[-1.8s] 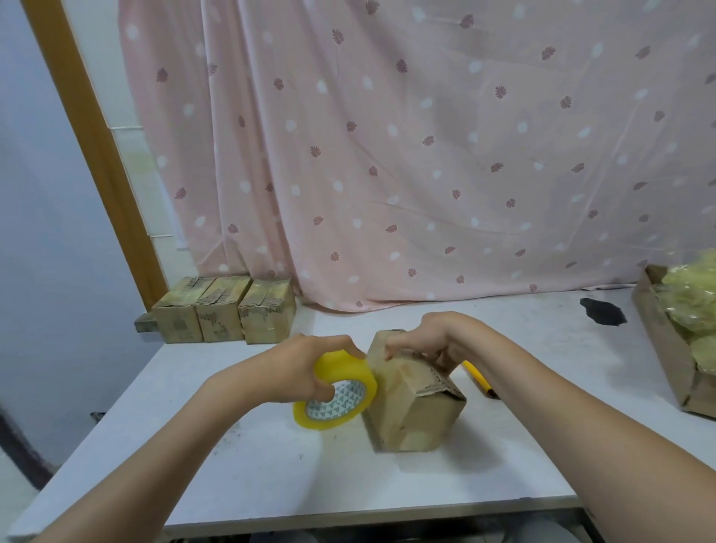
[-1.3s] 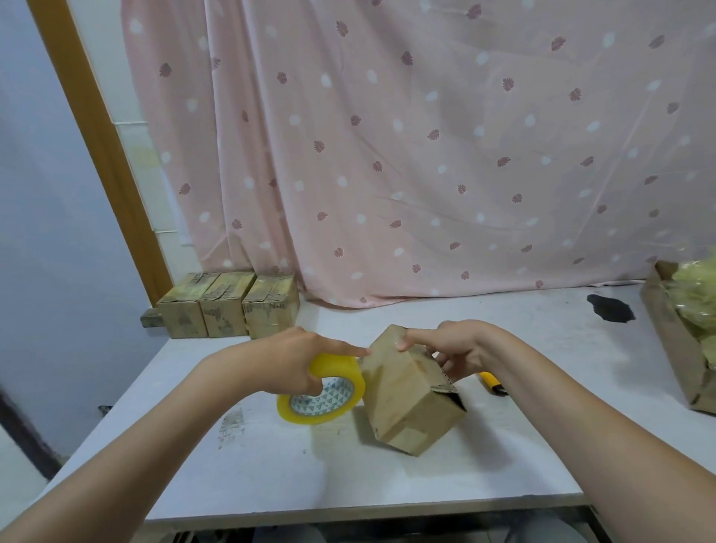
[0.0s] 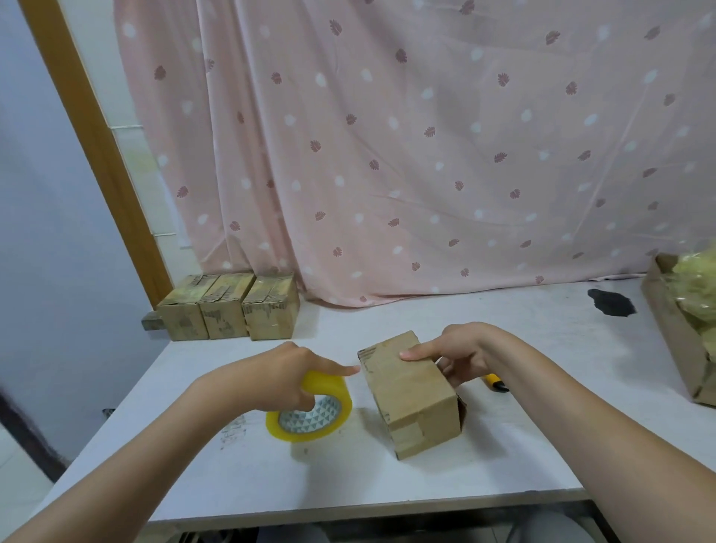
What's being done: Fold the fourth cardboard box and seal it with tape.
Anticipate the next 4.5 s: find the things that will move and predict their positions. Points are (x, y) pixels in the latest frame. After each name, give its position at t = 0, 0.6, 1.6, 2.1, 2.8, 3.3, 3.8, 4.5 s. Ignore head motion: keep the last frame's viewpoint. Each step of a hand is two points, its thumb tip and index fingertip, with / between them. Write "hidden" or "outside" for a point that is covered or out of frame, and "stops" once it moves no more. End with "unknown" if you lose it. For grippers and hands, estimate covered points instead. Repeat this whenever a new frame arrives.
small brown cardboard box: (411, 394) (417, 404) (414, 393) (417, 392) (429, 396) (416, 394) stops
yellowish roll of packing tape: (309, 408) (319, 404) (309, 395) (332, 400) (355, 397) (320, 395) (322, 396) (330, 394)
left hand: (311, 393)/(364, 365) (331, 390)/(374, 354) (309, 384)/(363, 352) (329, 390)/(387, 360) (345, 392)/(377, 352) (317, 391)/(368, 344) (319, 387)/(370, 332) (334, 382)/(387, 356)
right hand: (402, 367)/(421, 366) (360, 362)/(402, 346) (399, 353)/(418, 363) (420, 356)/(433, 369) (383, 365)/(417, 344) (388, 356)/(413, 355) (396, 350)/(407, 356) (414, 353)/(424, 360)

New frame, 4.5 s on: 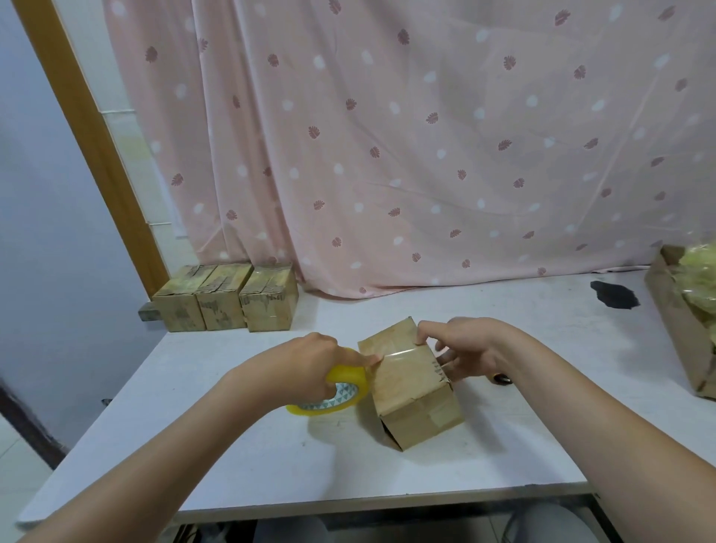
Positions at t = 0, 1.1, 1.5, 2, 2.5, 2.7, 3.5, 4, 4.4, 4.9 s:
small brown cardboard box: (411, 384) (417, 391) (411, 386) (408, 385) (415, 383) (429, 386) (426, 386) (424, 385) stops
yellowish roll of packing tape: (328, 386) (318, 391) (326, 383) (316, 391) (328, 391) (351, 387) (329, 401) (331, 388) (312, 393) (331, 381)
left hand: (332, 375)/(386, 348) (332, 381)/(374, 347) (314, 380)/(352, 345) (310, 383)/(365, 341) (328, 377)/(390, 345) (349, 377)/(407, 341) (338, 389)/(376, 355) (326, 380)/(374, 349) (309, 386)/(370, 341) (331, 361)/(397, 343)
right hand: (414, 345)/(424, 352) (364, 356)/(404, 336) (373, 352)/(404, 338) (392, 348)/(406, 354) (412, 350)/(427, 355) (416, 340)/(437, 334) (382, 363)/(421, 339) (391, 350)/(421, 343) (398, 344)/(417, 348) (417, 344)/(428, 353)

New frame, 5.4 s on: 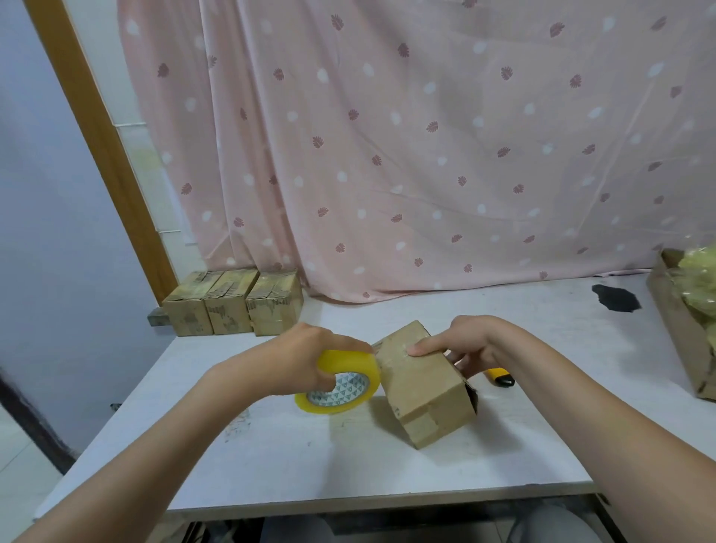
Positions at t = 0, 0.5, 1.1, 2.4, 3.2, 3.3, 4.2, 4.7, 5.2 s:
yellowish roll of packing tape: (338, 381) (328, 395) (330, 393) (324, 403) (339, 392) (342, 390) (326, 394) (351, 389) (327, 395)
left hand: (330, 374)/(374, 343) (332, 384)/(377, 357) (335, 385)/(373, 340) (326, 389)/(379, 354) (349, 385)/(386, 345) (347, 386)/(382, 340) (322, 386)/(373, 354) (350, 379)/(403, 352) (336, 387)/(373, 360)
right hand: (408, 357)/(431, 358) (404, 362)/(432, 364) (366, 357)/(401, 344) (413, 349)/(420, 360) (371, 356)/(405, 358) (376, 357)/(408, 359) (406, 350)/(415, 362) (408, 347)/(434, 351) (404, 369)/(428, 366)

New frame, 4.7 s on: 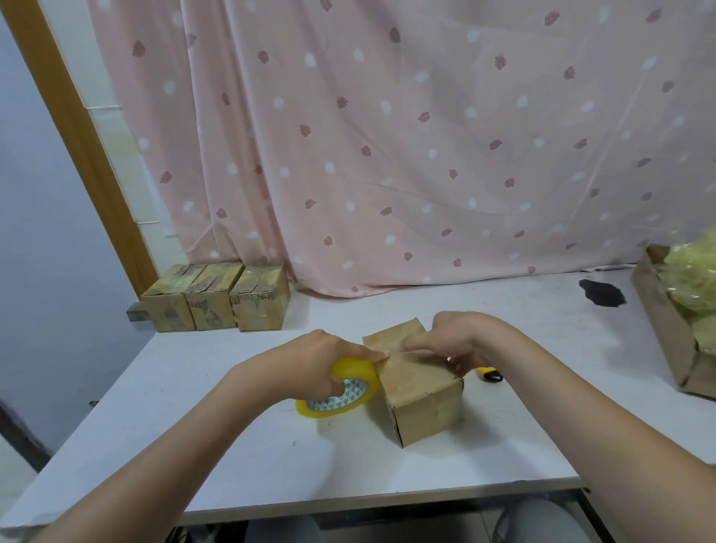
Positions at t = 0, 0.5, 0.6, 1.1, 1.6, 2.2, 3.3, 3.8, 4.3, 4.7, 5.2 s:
yellowish roll of packing tape: (338, 387) (314, 393) (316, 392) (319, 390) (325, 386) (307, 385) (356, 385) (345, 392) (343, 393) (341, 392) (328, 390)
left hand: (337, 376)/(392, 349) (323, 386)/(361, 357) (325, 384)/(364, 356) (334, 384)/(367, 351) (321, 389)/(350, 347) (310, 377)/(349, 346) (358, 379)/(404, 337) (347, 382)/(388, 350) (352, 379)/(382, 334) (351, 377)/(376, 332) (336, 383)/(365, 336)
right hand: (397, 344)/(424, 347) (393, 367)/(417, 363) (392, 361)/(425, 358) (354, 352)/(404, 337) (361, 356)/(400, 340) (380, 347)/(401, 354) (401, 351)/(434, 340) (403, 355)/(428, 351) (375, 354)/(415, 334) (365, 345)/(414, 338) (372, 360)/(415, 338)

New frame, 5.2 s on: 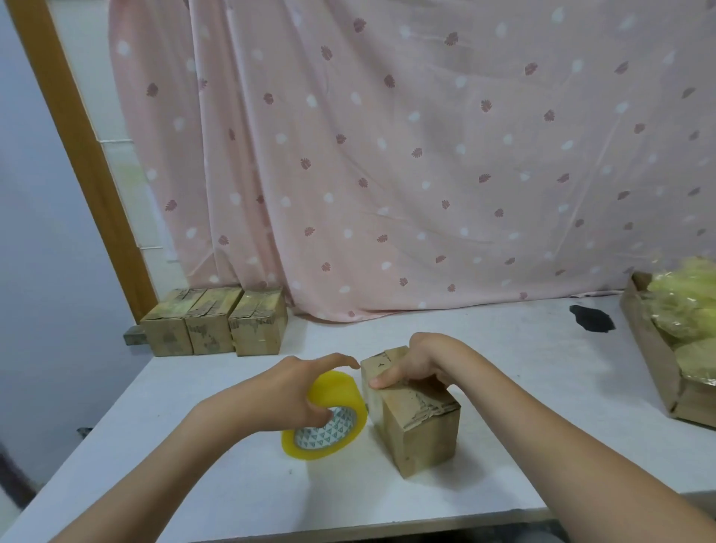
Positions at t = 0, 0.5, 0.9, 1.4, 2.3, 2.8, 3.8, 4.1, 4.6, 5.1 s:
small brown cardboard box: (412, 412) (411, 416) (413, 412) (398, 410) (398, 419) (398, 416) (396, 413) (398, 414) (410, 414) (412, 413)
yellowish roll of packing tape: (324, 416) (315, 424) (311, 423) (289, 424) (316, 413) (303, 420) (293, 429) (312, 423) (336, 420) (314, 423)
left hand: (333, 409)/(361, 362) (332, 414)/(357, 382) (317, 420)/(351, 380) (295, 410)/(348, 372) (329, 411)/(356, 360) (319, 414)/(339, 378) (296, 419)/(347, 373) (314, 413)/(370, 377) (339, 413)/(380, 364) (328, 410)/(371, 376)
right hand: (368, 386)/(410, 363) (370, 378)/(400, 365) (381, 377)/(402, 370) (386, 366)/(405, 373) (356, 373)/(386, 370) (353, 377)/(392, 359) (376, 373)/(400, 379) (397, 372)/(407, 392) (371, 381)/(410, 366) (378, 380)/(414, 359)

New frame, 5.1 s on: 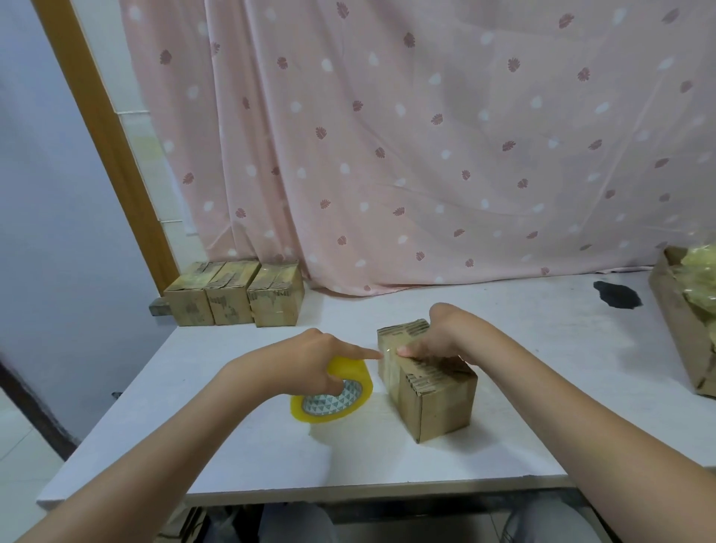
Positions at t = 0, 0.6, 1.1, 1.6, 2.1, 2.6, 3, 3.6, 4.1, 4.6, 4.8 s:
small brown cardboard box: (427, 382) (419, 378) (414, 377) (416, 389) (415, 392) (415, 390) (415, 388) (411, 379) (424, 384) stops
yellowish roll of packing tape: (331, 389) (340, 378) (316, 391) (334, 386) (337, 382) (317, 402) (325, 388) (307, 397) (347, 383) (325, 382) (322, 382)
left hand: (345, 377)/(387, 345) (337, 379)/(368, 333) (319, 385)/(370, 339) (345, 381)/(397, 343) (346, 391)/(365, 346) (334, 390)/(358, 344) (324, 391)/(348, 348) (311, 383)/(358, 348) (351, 371)/(398, 343) (326, 375)/(375, 345) (322, 375)/(370, 327)
right hand: (394, 350)/(430, 330) (389, 342)/(416, 340) (404, 342)/(416, 351) (425, 354)/(438, 358) (368, 346)/(408, 339) (369, 361)/(409, 342) (375, 346)/(409, 341) (393, 334)/(412, 345) (404, 329)/(427, 314) (398, 346)/(413, 325) (400, 344)/(414, 327)

